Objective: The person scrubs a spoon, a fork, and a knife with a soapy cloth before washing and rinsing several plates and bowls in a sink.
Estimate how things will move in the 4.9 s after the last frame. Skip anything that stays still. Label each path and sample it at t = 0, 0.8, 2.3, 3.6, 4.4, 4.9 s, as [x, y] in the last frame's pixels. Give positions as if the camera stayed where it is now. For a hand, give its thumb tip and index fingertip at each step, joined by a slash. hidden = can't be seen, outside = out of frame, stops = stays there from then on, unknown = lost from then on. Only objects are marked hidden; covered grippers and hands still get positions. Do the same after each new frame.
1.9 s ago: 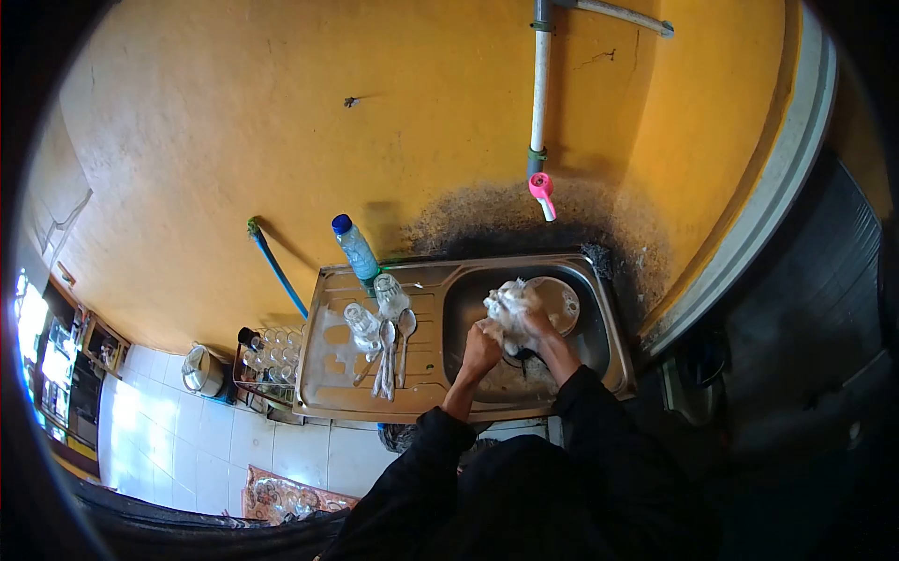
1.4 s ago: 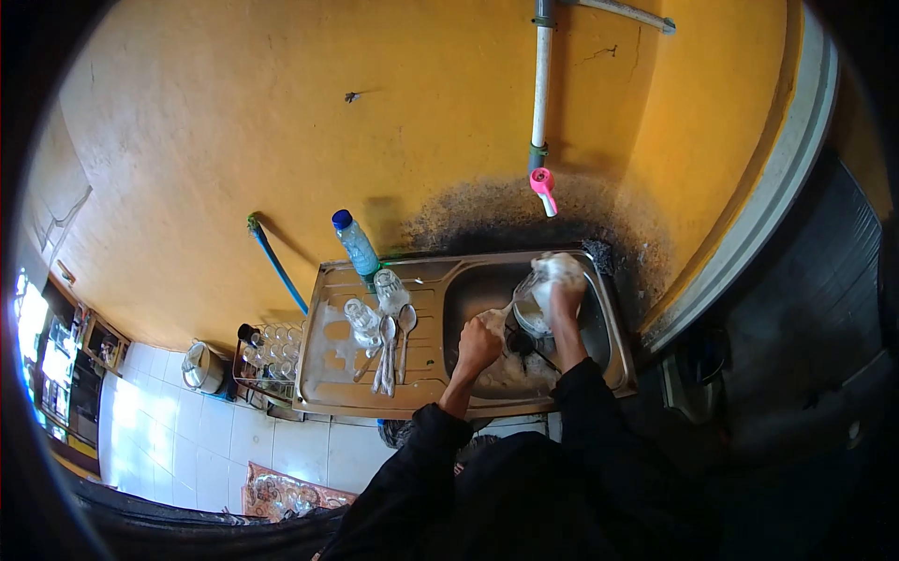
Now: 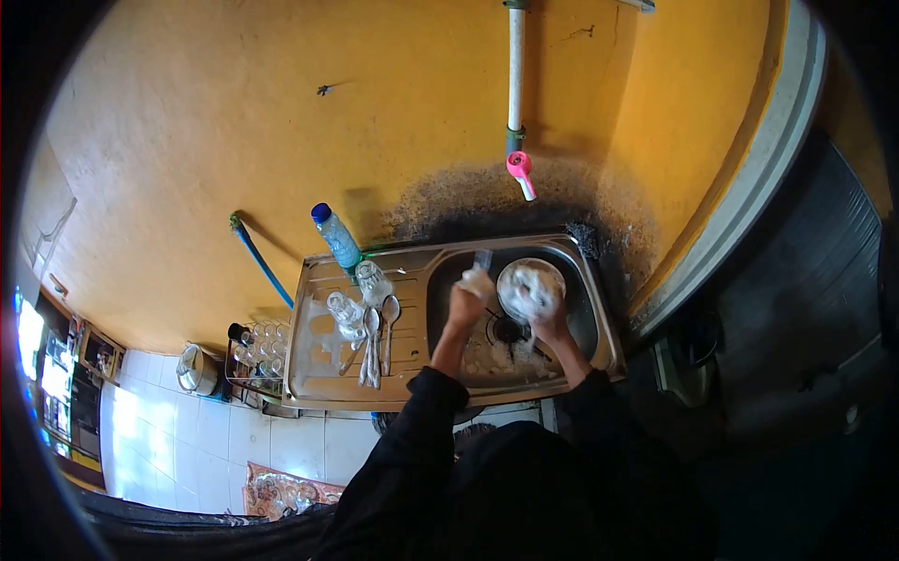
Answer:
soapy white cloth: [531, 293] [511, 283] [561, 297] [545, 256] [538, 272] [527, 282]
metal tongs: [482, 264] [494, 307] [461, 279] [509, 295] [521, 294] [516, 300]
left hand: [487, 282]/[488, 285] [492, 311]/[494, 305] [474, 310]/[478, 312] [488, 319]/[486, 317] [472, 299]/[491, 305] [490, 332]/[491, 328]
right hand: [520, 298]/[516, 288] [502, 276]/[500, 273] [558, 286]/[554, 278] [529, 263]/[534, 260] [550, 248]/[551, 249] [539, 267]/[543, 258]

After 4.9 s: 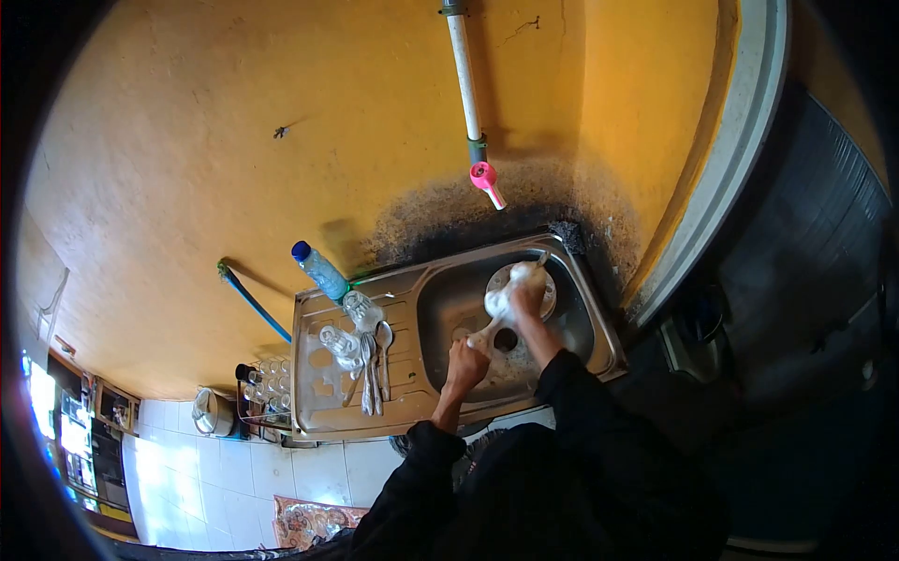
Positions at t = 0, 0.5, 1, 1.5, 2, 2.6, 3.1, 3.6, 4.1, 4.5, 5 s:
soapy white cloth: [511, 290] [490, 314] [493, 309] [557, 257] [529, 313] [572, 308] [581, 314] [557, 290] [516, 290] [492, 323] [509, 317]
metal tongs: [506, 309] [510, 285] [517, 300] [387, 327] [383, 353] [382, 368] stops
white bowl with blue motif: [523, 290] [523, 290] [523, 290] [523, 290] [523, 290] [523, 290] [526, 286] [518, 267] [488, 292] [497, 295] [481, 304]
left hand: [481, 346]/[482, 342] [472, 347]/[473, 341] [469, 349]/[470, 339] [367, 382]/[367, 382] [366, 402]/[357, 393] [499, 303]/[494, 297] [495, 275]/[484, 271] [500, 283]/[486, 261] [460, 304]/[452, 293] [464, 307]/[467, 296] [457, 306]/[456, 292]
right hand: [521, 273]/[525, 264] [479, 318]/[479, 305] [483, 323]/[489, 319] [544, 260]/[541, 249] [534, 301]/[525, 302] [577, 287]/[568, 288] [585, 308]/[583, 290] [552, 288]/[554, 280] [508, 329]/[508, 322] [508, 333]/[508, 331] [509, 339]/[506, 333]

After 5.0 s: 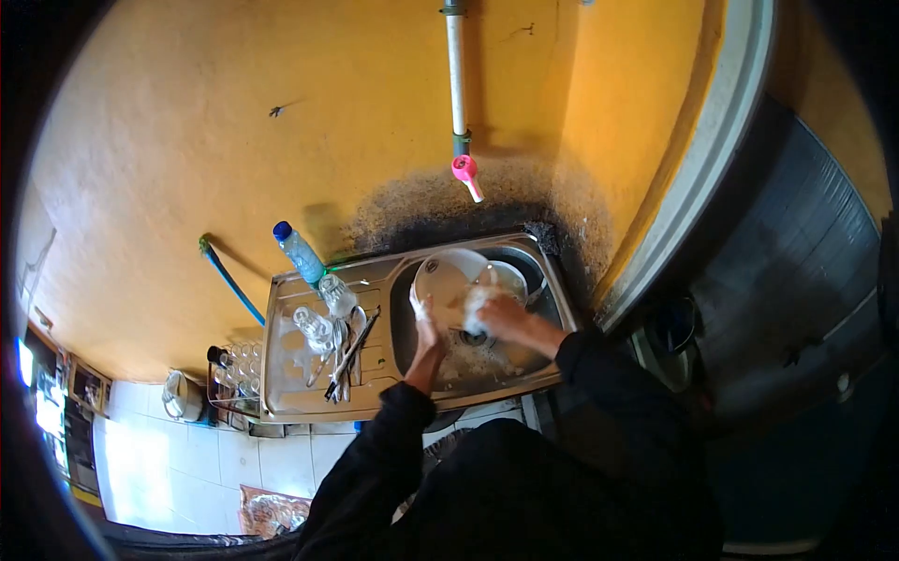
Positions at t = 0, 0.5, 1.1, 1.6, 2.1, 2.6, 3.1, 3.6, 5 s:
soapy white cloth: [480, 307] [484, 302] [474, 284] [459, 285] [485, 311] [503, 287] [506, 306] [495, 310] [465, 315]
left hand: [431, 293]/[430, 280] [425, 292]/[428, 280] [443, 282]/[444, 272] [434, 288]/[434, 273] [434, 301]/[433, 292] [457, 303]/[457, 292] [462, 298]/[463, 289] [450, 296]/[452, 288] [418, 296]/[430, 287]
right hand: [479, 328]/[476, 322] [479, 321]/[477, 316] [479, 317]/[479, 303] [457, 311]/[451, 296] [476, 296]/[483, 277] [488, 287]/[489, 273] [503, 284]/[486, 275] [489, 295]/[493, 278] [475, 327]/[477, 325]

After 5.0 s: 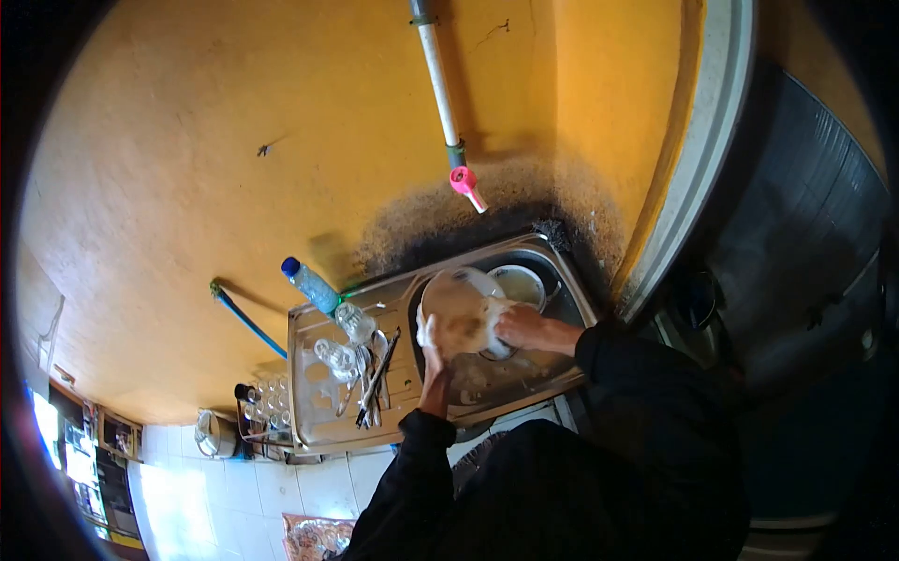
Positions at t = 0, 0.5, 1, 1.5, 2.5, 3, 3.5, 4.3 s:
soapy white cloth: [485, 327] [470, 305] [500, 300] [525, 297] [518, 332] [522, 290] [556, 332] [573, 313]
white bowl with blue motif: [462, 309] [469, 314] [470, 323] [480, 297] [478, 292] [473, 305] [477, 360] [480, 362]
left hand: [434, 315]/[446, 304] [448, 315]/[449, 303] [441, 332]/[446, 328] [473, 323]/[474, 321] [484, 321]/[485, 319] [468, 313]/[464, 306] [456, 344]/[444, 345] [485, 297]/[479, 292]
right hand: [496, 338]/[498, 336] [478, 351]/[471, 333] [494, 306]/[489, 292] [519, 307]/[515, 294] [535, 340]/[528, 338] [518, 306]/[510, 296] [549, 338]/[543, 322] [567, 316]/[567, 302]

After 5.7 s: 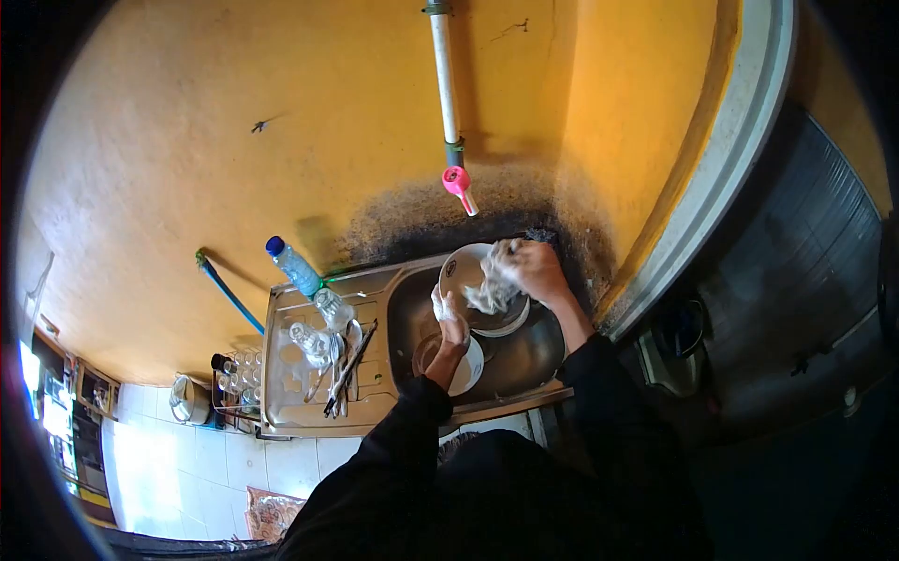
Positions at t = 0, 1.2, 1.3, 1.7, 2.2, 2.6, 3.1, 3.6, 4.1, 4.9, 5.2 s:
soapy white cloth: [496, 280] [453, 327] [482, 317] [453, 312] [480, 317] [462, 316] [457, 308] [485, 294] [510, 301] [503, 317] [501, 319]
second white bowl with motif: [480, 285] [462, 314] [451, 337] [457, 304] [456, 311] [445, 307] [441, 318] [424, 328] [450, 314] [473, 293] [470, 293]
left hand: [448, 292]/[446, 280] [433, 308]/[430, 292] [419, 309]/[421, 294] [430, 305]/[437, 292] [445, 308]/[439, 287] [428, 300]/[423, 283] [431, 304]/[431, 290] [416, 319]/[419, 302] [442, 316]/[442, 315] [473, 318]/[470, 309] [470, 313]/[466, 307]
right hand: [512, 268]/[513, 261] [469, 340]/[470, 339] [489, 339]/[490, 335] [467, 335]/[468, 328] [490, 336]/[492, 331] [473, 339]/[477, 335] [461, 329]/[459, 322] [475, 303]/[474, 286] [497, 318]/[494, 313] [493, 306]/[510, 287] [482, 316]/[505, 285]

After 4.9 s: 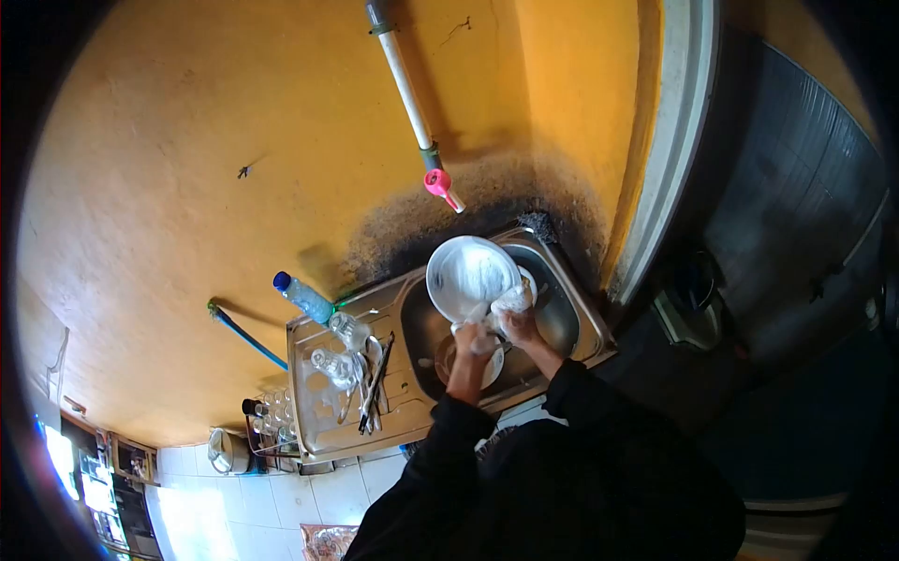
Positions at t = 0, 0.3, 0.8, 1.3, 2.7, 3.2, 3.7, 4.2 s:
soapy white cloth: [511, 303] [508, 304] [501, 287] [505, 301] [507, 261] [475, 316] [458, 336] [504, 335]
second white bowl with motif: [472, 280] [468, 281] [460, 303] [459, 284] [468, 287] [447, 293] [463, 294] [459, 320]
left hand: [482, 310]/[478, 302] [478, 305]/[473, 300] [459, 310]/[460, 305] [465, 306]/[469, 300] [440, 304]/[449, 291] [416, 309]/[420, 296] [432, 314]/[444, 304] [424, 326]/[420, 308]
right hand: [499, 294]/[511, 273] [489, 305]/[505, 271] [523, 359]/[515, 333] [483, 327]/[473, 303] [495, 265]/[488, 253] [479, 331]/[459, 317] [464, 349]/[456, 335] [505, 351]/[494, 338]

